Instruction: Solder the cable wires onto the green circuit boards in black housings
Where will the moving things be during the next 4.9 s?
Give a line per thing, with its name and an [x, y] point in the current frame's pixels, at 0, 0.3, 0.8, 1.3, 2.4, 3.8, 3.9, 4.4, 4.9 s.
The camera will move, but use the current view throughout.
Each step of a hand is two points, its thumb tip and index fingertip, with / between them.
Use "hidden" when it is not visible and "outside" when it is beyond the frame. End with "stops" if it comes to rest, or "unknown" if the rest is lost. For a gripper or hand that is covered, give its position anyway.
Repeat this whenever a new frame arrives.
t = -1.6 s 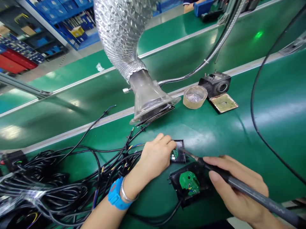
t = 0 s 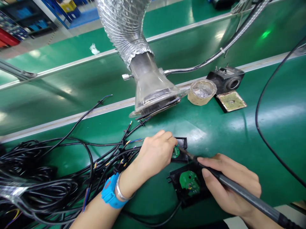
soldering iron: [229, 183] [228, 181] [225, 184] [218, 191] [214, 192] [226, 188] [224, 190] [219, 190] [226, 190]
right hand: [207, 169]/[199, 162] [207, 167]/[199, 161] [207, 170]/[199, 163] [204, 177]/[197, 169] [202, 177]/[194, 172] [208, 176]/[204, 167] [206, 176]/[201, 167] [203, 176]/[197, 169] [211, 179]/[205, 170]

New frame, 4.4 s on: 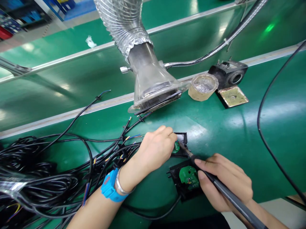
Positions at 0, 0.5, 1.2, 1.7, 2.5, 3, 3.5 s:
soldering iron: [219, 184] [226, 185] [205, 162] [208, 161] [236, 184] [235, 184] [225, 192]
black cable with stripped wires: [133, 146] [133, 146] [124, 150] [132, 147] stops
right hand: [203, 171]/[197, 164] [211, 174]/[205, 165] [190, 153]/[190, 144] [196, 152]/[193, 143] [216, 172]/[206, 160] [215, 171]/[206, 160] [210, 175]/[200, 167]

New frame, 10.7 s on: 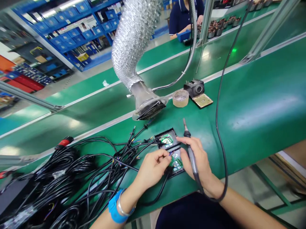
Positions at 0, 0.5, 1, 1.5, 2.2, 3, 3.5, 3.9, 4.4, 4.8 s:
soldering iron: [192, 156] [201, 179] [221, 172] [218, 173] [215, 175] [225, 180] [201, 166] [200, 168] [199, 167] [202, 168]
black cable with stripped wires: [125, 165] [131, 160] [134, 156] [135, 157] [136, 156] [136, 157] [135, 156] [136, 155] [136, 153] [136, 152]
left hand: [171, 157]/[170, 162] [171, 160]/[174, 160] [173, 158]/[175, 158] [173, 159]/[175, 159] [173, 158]/[175, 158] [173, 158]/[175, 158] [173, 157]/[175, 159] [175, 163]/[178, 161] [174, 159]/[179, 159] [174, 157]/[179, 157]
right hand: [184, 150]/[180, 140] [190, 171]/[185, 168] [207, 170]/[198, 162] [205, 171]/[195, 163] [206, 171]/[193, 165] [213, 174]/[203, 169] [188, 159]/[184, 153] [189, 159]/[184, 153] [190, 160]/[184, 153] [192, 160]/[186, 152]

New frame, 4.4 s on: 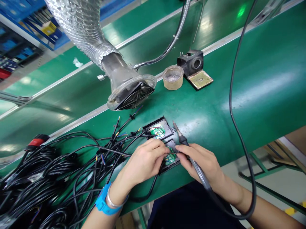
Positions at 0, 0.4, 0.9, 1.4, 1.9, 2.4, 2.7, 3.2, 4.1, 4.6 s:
soldering iron: [194, 163] [197, 165] [224, 182] [221, 182] [215, 190] [206, 196] [212, 201] [214, 198] [230, 188] [217, 88]
right hand: [183, 155]/[177, 148] [186, 155]/[179, 148] [206, 173]/[194, 163] [202, 171]/[190, 163] [200, 176]/[188, 170] [197, 184]/[185, 176] [202, 188]/[191, 180] [201, 183]/[190, 175] [215, 178]/[204, 169] [200, 83]/[197, 77]

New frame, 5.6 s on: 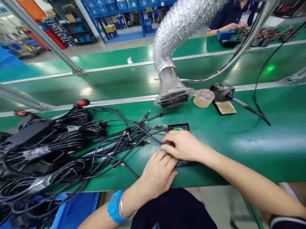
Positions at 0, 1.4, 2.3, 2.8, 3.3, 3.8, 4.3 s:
black housing with green circuit board: [180, 161] [138, 168] [139, 163] [141, 163] [137, 164] [132, 176] [127, 172]
black cable with stripped wires: [143, 130] [132, 126] [136, 125] [140, 125] [138, 124] [137, 126] [139, 128]
left hand: [177, 173]/[181, 160] [141, 177]/[142, 160] [142, 173]/[144, 157] [145, 173]/[147, 157] [146, 176]/[151, 161] [135, 192]/[130, 183] [128, 182]/[129, 173]
right hand: [164, 146]/[165, 147] [149, 156]/[158, 158] [151, 152]/[156, 156] [156, 154]/[157, 156] [152, 152]/[150, 154] [143, 169]/[136, 172] [132, 174]/[136, 173]

